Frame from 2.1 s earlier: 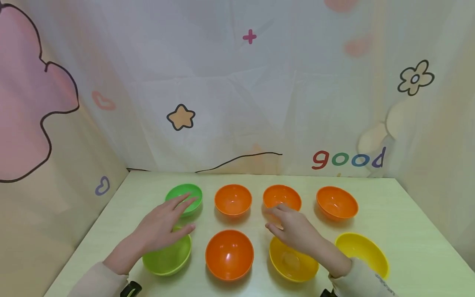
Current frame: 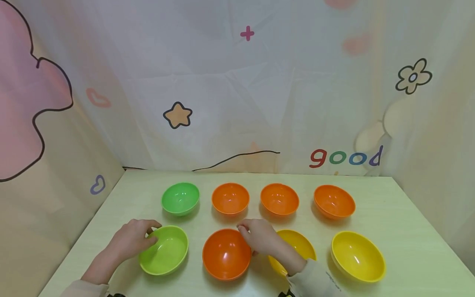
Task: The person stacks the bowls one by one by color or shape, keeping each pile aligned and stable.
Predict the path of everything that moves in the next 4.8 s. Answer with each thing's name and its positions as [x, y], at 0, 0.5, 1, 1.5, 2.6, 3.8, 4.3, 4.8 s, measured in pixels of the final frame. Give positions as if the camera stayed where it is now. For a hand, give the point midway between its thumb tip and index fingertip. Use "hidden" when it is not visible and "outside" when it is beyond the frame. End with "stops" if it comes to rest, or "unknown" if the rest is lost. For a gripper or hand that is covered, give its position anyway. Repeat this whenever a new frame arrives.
lime green bowl: [163, 250] [163, 250] [163, 250] [163, 250] [162, 246] [192, 236] [210, 240] [217, 244]
left hand: [166, 228] [164, 229] [164, 230] [163, 230] [162, 225] [191, 211] [208, 215] [215, 218]

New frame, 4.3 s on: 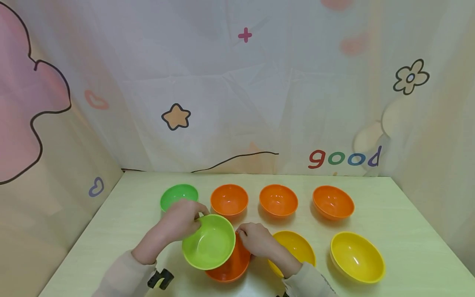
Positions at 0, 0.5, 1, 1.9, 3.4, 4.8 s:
lime green bowl: [209, 242] [216, 246] [221, 250] [224, 252] stops
left hand: [206, 216] [214, 219] [218, 223] stops

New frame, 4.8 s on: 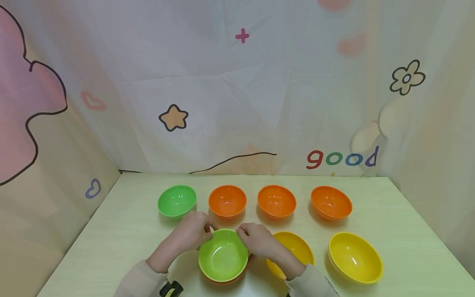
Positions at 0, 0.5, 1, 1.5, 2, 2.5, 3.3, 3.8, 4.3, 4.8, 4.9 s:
left hand: [217, 227] [218, 228] [211, 224] [210, 227] [209, 230] [211, 233] [212, 235] unknown
right hand: [236, 229] [237, 229] [236, 228] [236, 228] [236, 228] [236, 229] [236, 229] [237, 227] [238, 223] [246, 222] [248, 221]

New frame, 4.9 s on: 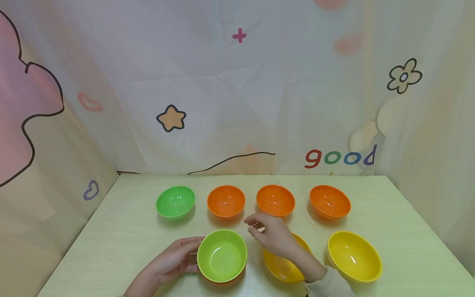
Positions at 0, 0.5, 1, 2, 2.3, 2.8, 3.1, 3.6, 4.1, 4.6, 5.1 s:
right hand: [247, 221] [262, 221] [277, 225] [292, 233] [293, 233] [294, 235] [294, 235] [295, 235] [294, 235] [295, 234] [294, 229]

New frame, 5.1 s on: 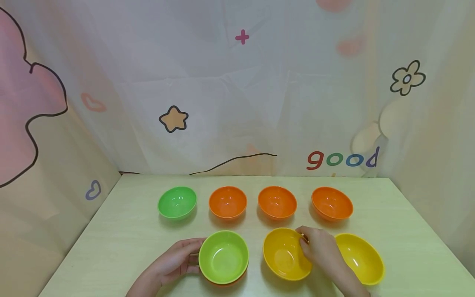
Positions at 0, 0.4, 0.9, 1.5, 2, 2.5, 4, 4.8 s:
golden yellow bowl: [287, 254] [286, 251] [280, 246] [272, 239] [258, 237] [241, 241] [225, 252] [224, 252]
right hand: [295, 231] [293, 228] [288, 222] [281, 217] [268, 215] [252, 215] [236, 224] [234, 224]

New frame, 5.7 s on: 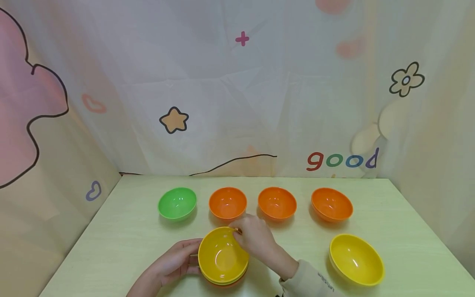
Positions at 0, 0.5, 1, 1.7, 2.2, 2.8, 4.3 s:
right hand: [233, 226] [233, 226] [233, 227] [233, 226] [232, 226] [238, 223] [306, 221]

